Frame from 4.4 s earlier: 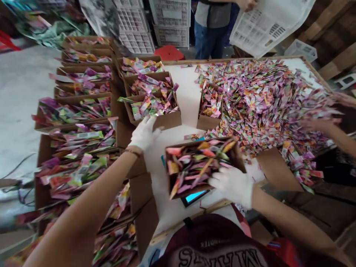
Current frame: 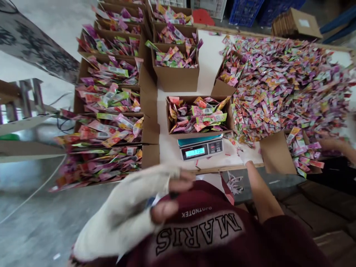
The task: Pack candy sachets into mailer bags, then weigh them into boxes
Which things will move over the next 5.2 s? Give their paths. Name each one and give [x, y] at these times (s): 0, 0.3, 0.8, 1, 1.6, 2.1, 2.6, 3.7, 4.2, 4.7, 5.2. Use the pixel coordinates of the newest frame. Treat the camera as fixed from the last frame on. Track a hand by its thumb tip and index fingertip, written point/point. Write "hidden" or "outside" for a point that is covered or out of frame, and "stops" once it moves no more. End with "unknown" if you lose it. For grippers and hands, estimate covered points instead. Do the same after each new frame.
cardboard box of candy sachets: [199, 116] [199, 113] [184, 89] [175, 67] [178, 66] stops
cardboard box of candy sachets: [289, 152] [289, 152] [290, 152] [291, 150] [195, 122] [199, 119] stops
bunch of green and pink candy sachets: hidden hidden hidden hidden hidden hidden hidden [252, 125] [266, 131] [265, 140] hidden
left hand: [174, 203]/[192, 187] [213, 141]/[209, 132] [188, 94]/[186, 91] [183, 80]/[181, 77] [184, 74]/[183, 70] [143, 105]/[145, 99] [147, 136]/[146, 133] [188, 123]/[187, 119] [189, 128]/[194, 130] [176, 135]/[176, 136] [197, 125]/[198, 125]

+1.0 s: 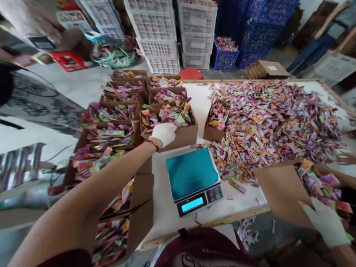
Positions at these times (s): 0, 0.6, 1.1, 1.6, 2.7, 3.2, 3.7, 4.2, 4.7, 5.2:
cardboard box of candy sachets: [300, 194] [188, 176] [192, 182] stops
cardboard box of candy sachets: [114, 237] [114, 237] [114, 237] [114, 237] [114, 237] [114, 237] [114, 237] [114, 237] [114, 237] [81, 258]
bunch of green and pink candy sachets: hidden hidden hidden hidden [245, 196] [260, 211] [265, 201] hidden hidden hidden
left hand: [176, 137]/[174, 133] [178, 127]/[177, 122] [134, 178]/[138, 167] [136, 214]/[138, 203] [177, 201]/[176, 193] [178, 210]/[184, 207] [163, 225]/[165, 221] [190, 192]/[191, 189] [101, 253]/[82, 240] [107, 247]/[117, 240]
right hand: [303, 205]/[299, 206] [205, 203]/[202, 202] [246, 165]/[248, 158] unknown

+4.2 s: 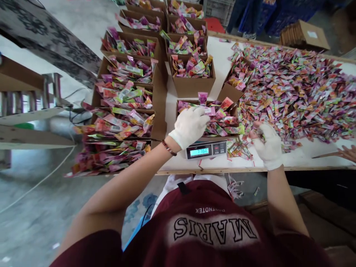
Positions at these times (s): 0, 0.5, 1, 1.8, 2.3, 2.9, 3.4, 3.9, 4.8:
cardboard box of candy sachets: [207, 119] [207, 119] [206, 119] [178, 84] [181, 86] stops
cardboard box of candy sachets: [236, 79] [236, 79] [236, 79] [236, 79] [233, 81] [246, 86] [273, 108] [198, 121] [202, 119]
cardboard box of candy sachets: [114, 156] [114, 156] [115, 156] [110, 113] [115, 102] [118, 104] stops
left hand: [207, 123]/[207, 124] [138, 140]/[124, 124] [130, 156]/[137, 156] [123, 116]/[130, 117] [126, 111]/[135, 114] [219, 93]/[220, 98] unknown
right hand: [251, 135]/[253, 123] [291, 131]/[294, 125] [221, 142]/[217, 139] [191, 94]/[191, 95] [217, 74]/[222, 71] [254, 89]/[253, 89] [284, 130]/[274, 125] [224, 136]/[221, 139] [229, 142]/[231, 140]

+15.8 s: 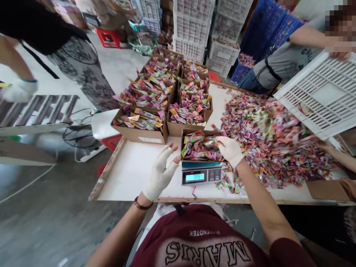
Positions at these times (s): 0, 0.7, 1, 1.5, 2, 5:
pink and orange candy sachet: hidden [218, 145] [258, 145] [220, 137] [219, 141] hidden
left hand: [179, 157]/[178, 148] [171, 160]/[170, 153] [161, 164]/[161, 158] [172, 163]/[171, 156] [169, 165]/[168, 158] [161, 162]/[156, 165]
right hand: [217, 142]/[215, 142] [226, 146]/[227, 147] [275, 150]/[273, 152] [230, 145]/[225, 133] [230, 141]/[228, 140] unknown

